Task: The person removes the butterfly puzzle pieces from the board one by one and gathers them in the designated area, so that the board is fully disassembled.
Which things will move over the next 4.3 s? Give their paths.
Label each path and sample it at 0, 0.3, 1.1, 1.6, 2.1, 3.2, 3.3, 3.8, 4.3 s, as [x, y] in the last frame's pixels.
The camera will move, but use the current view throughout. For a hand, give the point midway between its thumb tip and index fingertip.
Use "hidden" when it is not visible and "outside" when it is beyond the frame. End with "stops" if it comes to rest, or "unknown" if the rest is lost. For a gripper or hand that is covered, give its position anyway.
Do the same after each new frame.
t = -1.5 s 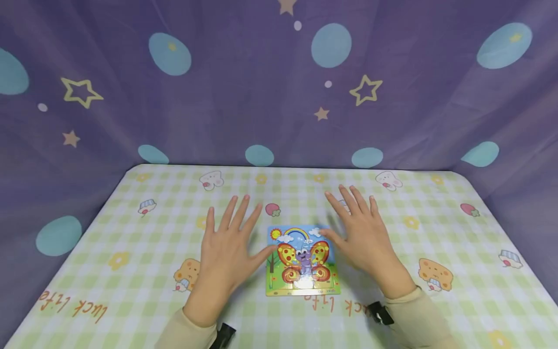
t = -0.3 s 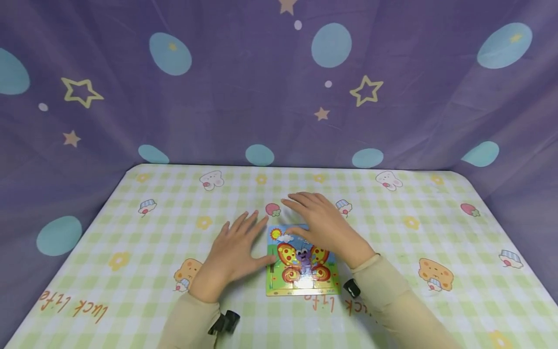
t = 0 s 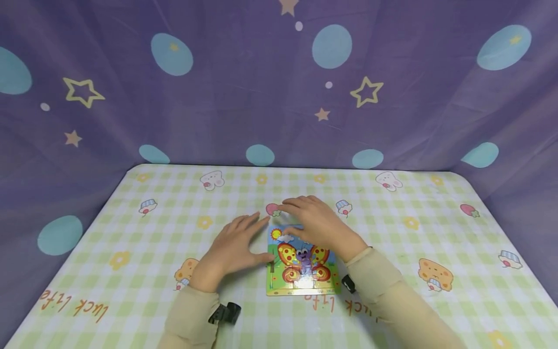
right hand: [274, 220] [272, 226] [269, 237] [271, 240] [270, 240] [272, 238] [272, 238] [272, 238] [274, 233]

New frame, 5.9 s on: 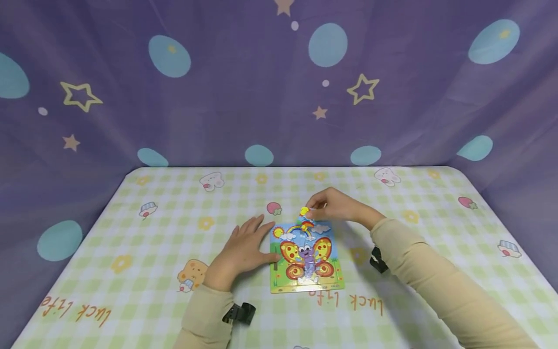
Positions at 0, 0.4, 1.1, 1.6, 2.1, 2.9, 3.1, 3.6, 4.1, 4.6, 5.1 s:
sun puzzle piece: [308, 218] [322, 210] [337, 204] stops
right hand: [300, 216] [316, 203] [330, 199] [332, 199] [332, 197] [318, 198] [314, 201] [302, 216] [292, 229] [289, 237] [289, 238]

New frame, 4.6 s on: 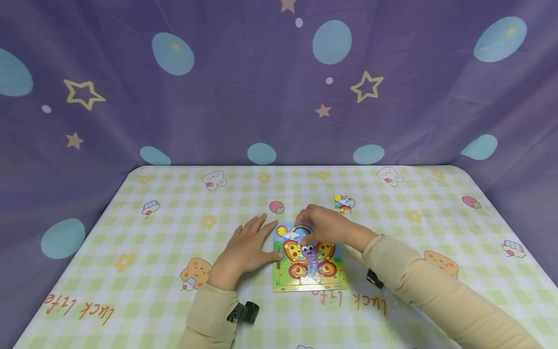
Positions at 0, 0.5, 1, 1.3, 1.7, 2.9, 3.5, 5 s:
right hand: [292, 236] [292, 237] [292, 237] [292, 237] [292, 236] [297, 235] [300, 230] [302, 224]

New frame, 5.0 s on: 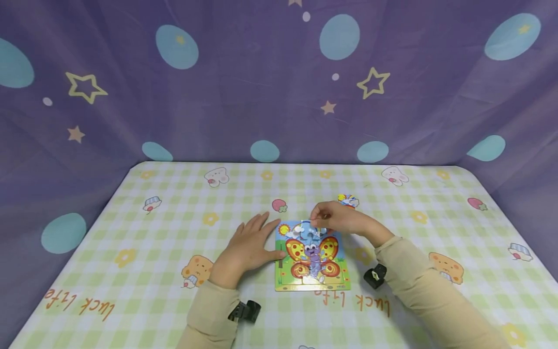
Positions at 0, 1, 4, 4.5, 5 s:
rainbow puzzle piece: [309, 231] [327, 209] [368, 202] stops
right hand: [305, 223] [325, 201] [369, 201] [368, 202] [364, 198]

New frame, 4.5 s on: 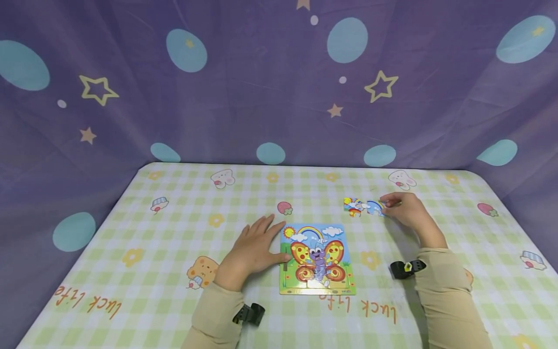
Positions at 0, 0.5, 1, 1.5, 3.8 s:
right hand: [375, 205] [370, 202] [354, 205] [338, 216] [326, 239]

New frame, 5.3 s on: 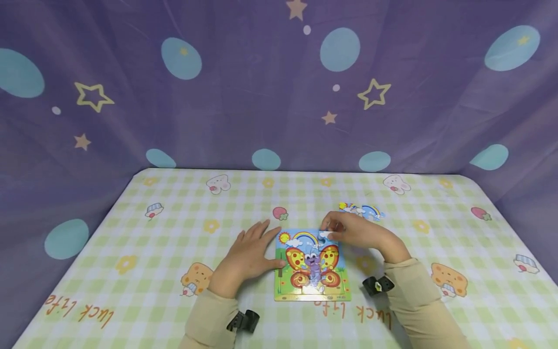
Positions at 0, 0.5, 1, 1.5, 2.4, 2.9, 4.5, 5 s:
cloud and wing puzzle piece: [330, 241] [332, 240] [342, 235] [352, 230] [368, 218] [376, 215] [392, 214] [394, 214]
right hand: [319, 234] [321, 232] [332, 225] [343, 220] [358, 208] [368, 204] [388, 211] [388, 211]

